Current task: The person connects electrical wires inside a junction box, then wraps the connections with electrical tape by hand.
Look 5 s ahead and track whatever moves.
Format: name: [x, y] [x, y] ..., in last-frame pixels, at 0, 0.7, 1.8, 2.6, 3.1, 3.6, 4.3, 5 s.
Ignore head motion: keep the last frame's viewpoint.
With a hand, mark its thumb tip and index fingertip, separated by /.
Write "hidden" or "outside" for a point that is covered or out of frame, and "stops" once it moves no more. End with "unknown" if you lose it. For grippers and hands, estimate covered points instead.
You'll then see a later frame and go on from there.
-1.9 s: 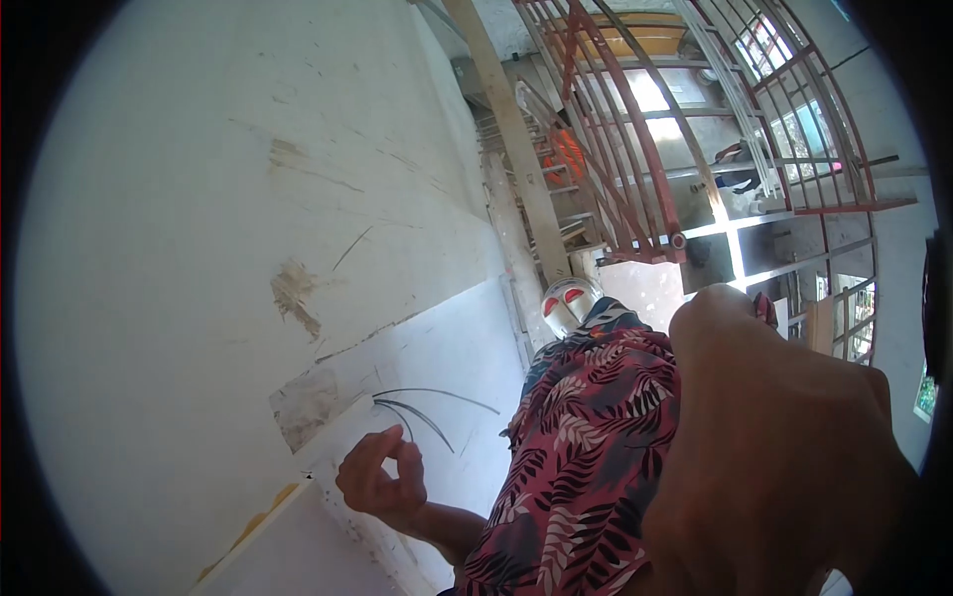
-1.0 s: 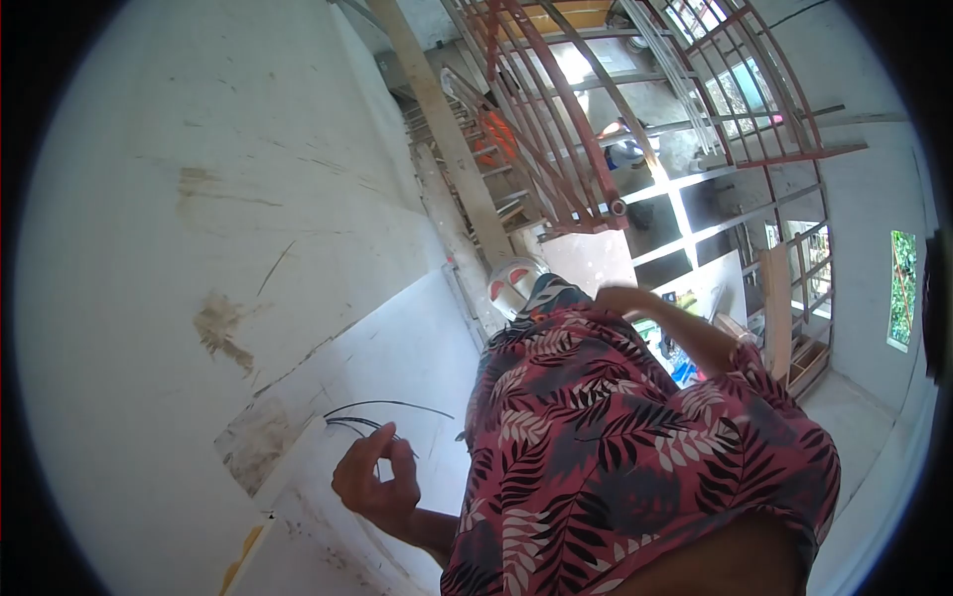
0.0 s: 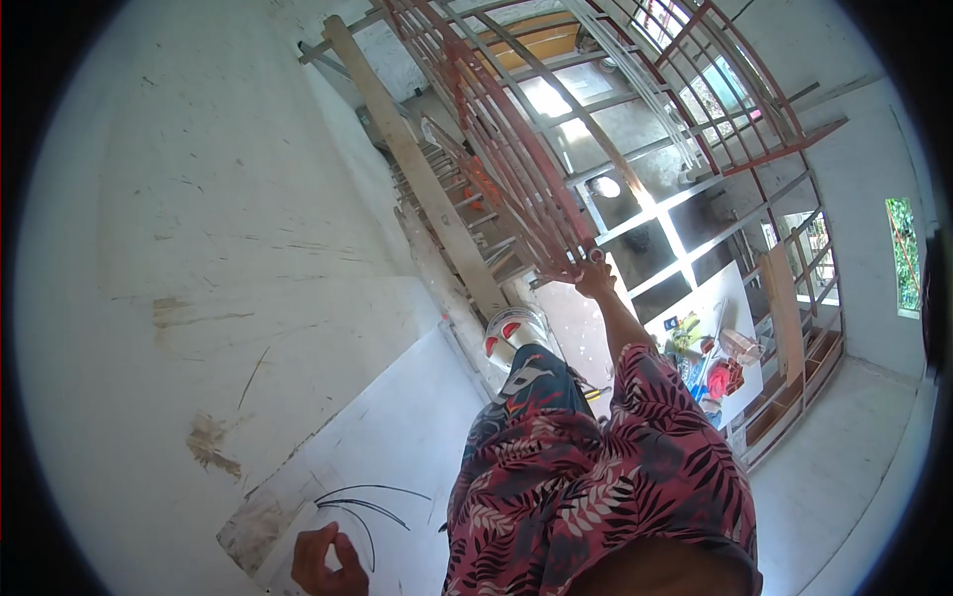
black electrical tape roll: [596, 256] hidden [435, 384] [446, 365] [442, 372] [400, 364] [318, 396] [330, 429]
left hand: [340, 528]/[333, 526] [382, 470]/[378, 463] [410, 447]/[374, 418] [398, 452]/[391, 443] [399, 458]/[376, 444] [364, 464]/[359, 453] [288, 559]/[277, 551] [304, 562]/[288, 559]
right hand: [578, 283]/[583, 257] [545, 265]/[565, 251] [410, 453]/[397, 437] [426, 454]/[416, 442] [417, 472]/[409, 457] [368, 503]/[350, 481] [307, 563]/[295, 569] [317, 568]/[292, 573]

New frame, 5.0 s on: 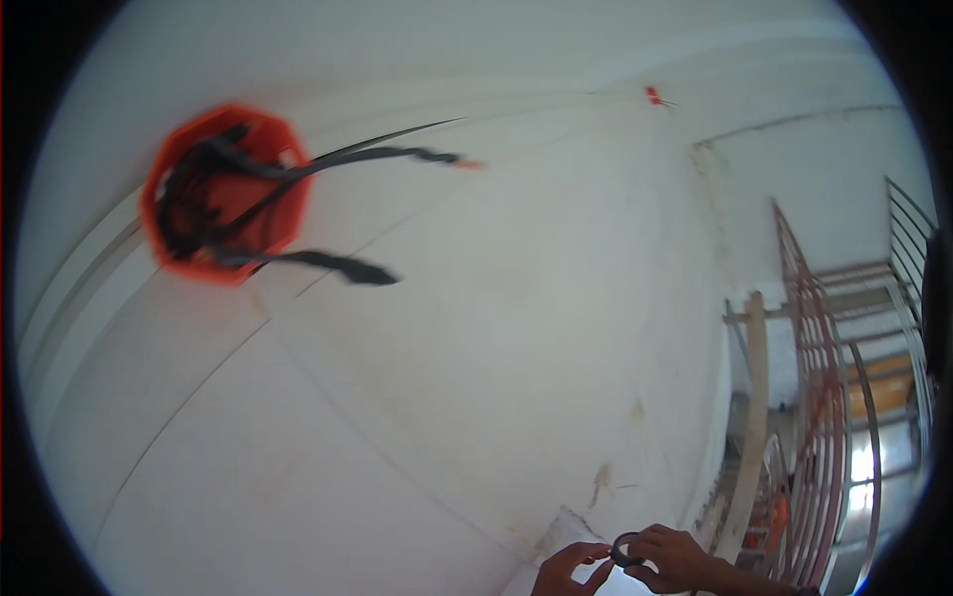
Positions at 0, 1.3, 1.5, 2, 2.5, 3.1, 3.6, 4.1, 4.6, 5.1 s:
black electrical tape roll: [628, 550] [691, 523] [713, 530] [713, 582] [704, 508] [532, 125] [488, 82] [468, 49] [457, 51] [451, 70]
black wire pair with twisted copper tip: [372, 153] [372, 153] [372, 153] [372, 153] [372, 153] [372, 153] [410, 126] [404, 130] [414, 93] [381, 125]
left hand: [610, 561]/[607, 551] [506, 579]/[500, 575] [521, 568]/[512, 573] [521, 569]/[519, 563] [525, 550]/[528, 552] [455, 465]/[446, 457] outside [385, 155]/[388, 182] [341, 131]/[376, 134] [334, 95]/[376, 73]
right hand: [627, 565]/[622, 552] [685, 536]/[691, 519] [710, 536]/[712, 532] [710, 589]/[706, 588] [693, 522]/[695, 516] [474, 223]/[496, 140] [454, 144]/[458, 125] [454, 126]/[453, 107] [445, 71]/[454, 75] [431, 81]/[445, 90]

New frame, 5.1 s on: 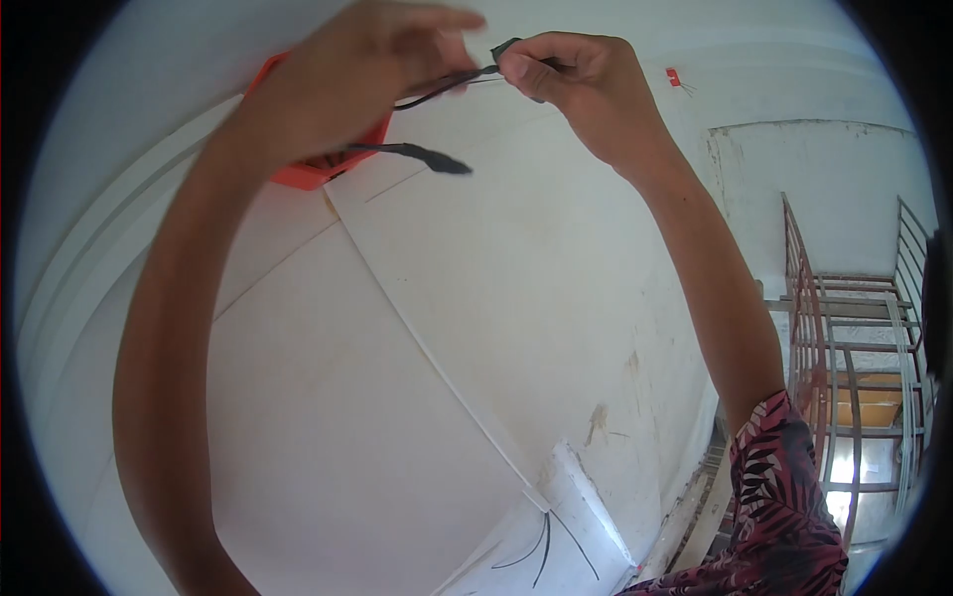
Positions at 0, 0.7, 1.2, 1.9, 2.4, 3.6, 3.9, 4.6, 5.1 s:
black electrical tape roll: [514, 54] [537, 50] [542, 50] [557, 50] [567, 53] [548, 37] [544, 25] [499, 18] [508, 61]
black wire pair with twisted copper tip: [451, 85] [450, 86] [445, 83] [449, 83] [453, 75] [441, 90] [458, 82] [463, 37] [453, 45]
left hand: [435, 61]/[463, 49] outside outside outside outside [470, 63]/[452, 83] [449, 84]/[445, 111] [468, 18]/outside [454, 42]/[448, 43]
right hand: [501, 61]/[506, 66] [505, 80]/[511, 79] [509, 75]/[513, 73] [517, 76]/[524, 72] [524, 69]/[532, 67] [510, 75]/[517, 67] [513, 67]/[522, 64] [521, 42]/[555, 40] [530, 85]/[569, 81]

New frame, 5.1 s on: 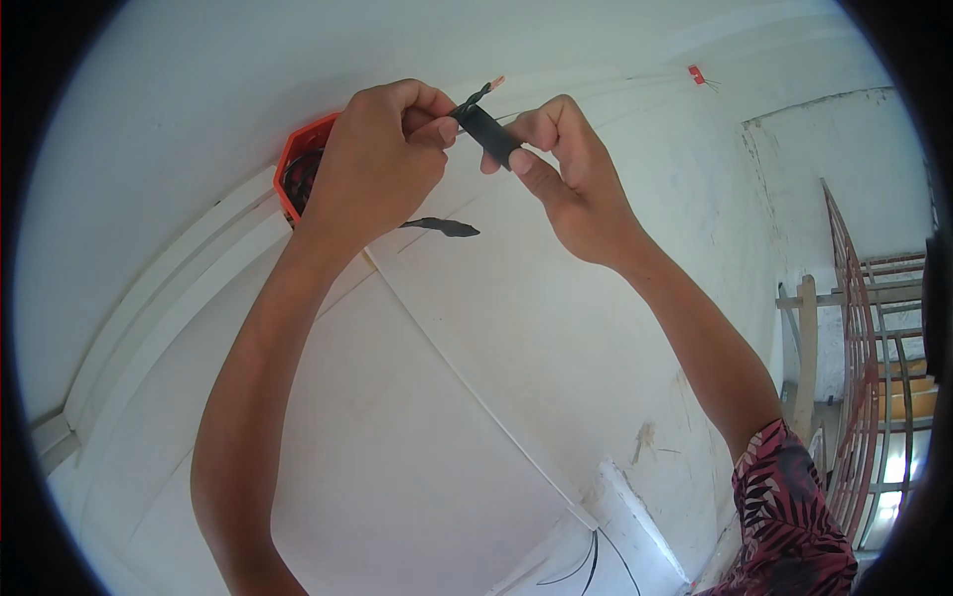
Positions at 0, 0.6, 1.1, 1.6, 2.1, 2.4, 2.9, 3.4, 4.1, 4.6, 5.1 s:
black electrical tape roll: [491, 137] [490, 132] [493, 144] [498, 146] [495, 154] [501, 184] [488, 198] [490, 167] [503, 217] [501, 212] [494, 198]
black wire pair with twisted copper tip: [454, 113] [468, 129] [460, 116] [463, 136] [460, 134] [460, 144] [450, 139] [466, 143] [464, 148] [454, 143] [467, 149]
left hand: [444, 127]/[441, 125] [453, 139]/[446, 91] [447, 129]/[438, 127] [454, 145]/[437, 105] [443, 147]/[458, 129] [434, 149]/[444, 140] [424, 145]/[425, 145] [457, 146]/[450, 146] [436, 166]/[449, 152] [423, 167]/[436, 161] [431, 166]/[442, 163]
right hand: [517, 154]/[547, 147] [520, 142]/[550, 143] [517, 156]/[552, 153] [526, 162]/[552, 162] [524, 170]/[554, 166] [529, 188]/[574, 186] [528, 157]/[536, 177] [495, 197]/[531, 167] [514, 201]/[564, 204] [546, 182]/[543, 203] [535, 173]/[539, 188]

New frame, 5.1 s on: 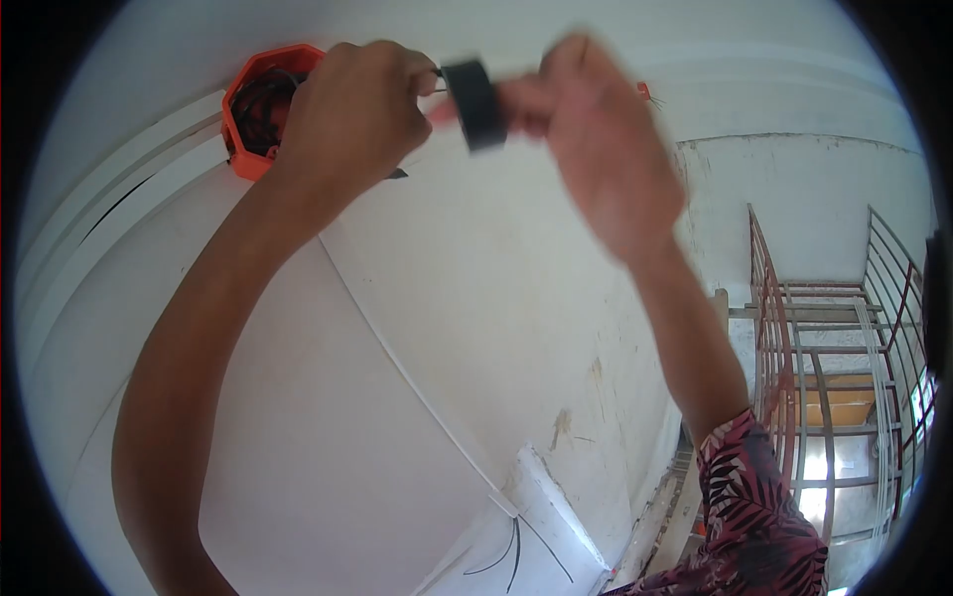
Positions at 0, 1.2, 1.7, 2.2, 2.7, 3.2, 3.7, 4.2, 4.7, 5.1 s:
black electrical tape roll: [475, 104] [474, 89] [521, 35] [552, 36] [586, 40] [510, 28] [504, 136] [533, 127] [490, 140] [511, 152]
black wire pair with twisted copper tip: [438, 72] [456, 52] [454, 80] [458, 92] [450, 57] [458, 52] [416, 30] [426, 35] [436, 46] [440, 62]
left hand: [395, 81]/[406, 83] [431, 53]/[429, 69] [403, 82]/[439, 69] [409, 97]/[439, 84] [399, 64]/[426, 54] [441, 49]/[420, 86] [371, 46]/[387, 65] [383, 48]/[392, 60] [409, 53]/[409, 66] [414, 69]/[407, 79]
right hand: [534, 82]/[525, 106] [479, 115]/[535, 98] [611, 0]/[581, 10] outside/[601, 6] [665, 53]/[627, 17] [502, 77]/[538, 52] [558, 174]/[578, 133] [663, 82]/[564, 87] [501, 154]/[522, 133] [511, 39]/[489, 62]

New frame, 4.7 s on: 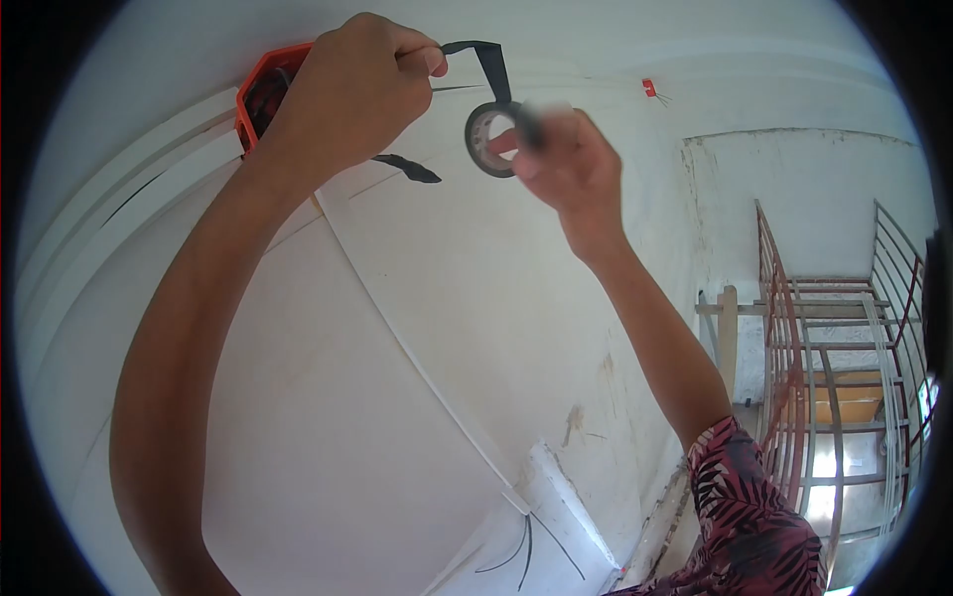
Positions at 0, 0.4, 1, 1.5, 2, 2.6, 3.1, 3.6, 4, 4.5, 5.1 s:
black electrical tape roll: [503, 139] [523, 150] [512, 146] [553, 148] [511, 166] [492, 172] [477, 138] [455, 77] [455, 64] [404, 13] [425, 109]
black wire pair with twisted copper tip: [448, 48] [452, 64] [447, 65] [447, 82] [454, 83] [462, 85] [464, 41] [453, 28] [441, 66] [440, 65] [428, 69]
left hand: [423, 55]/[422, 68] [428, 70]/[420, 80] [428, 81]/[413, 90] [424, 90]/[418, 90] [462, 74]/[419, 82] [461, 91]/[437, 99] [451, 41]/[438, 51] [430, 41]/[425, 48] [439, 65]/[419, 35] [413, 76]/[379, 45] [452, 97]/[425, 60]
right hand: [514, 152]/[533, 132] [521, 41]/[499, 63] [480, 59]/[494, 65] [486, 66]/[473, 67] [460, 71]/[464, 63] [489, 87]/[532, 113] [467, 83]/[470, 136] [449, 56]/[460, 112] [439, 46]/[424, 74] outside [485, 54]/[473, 53]

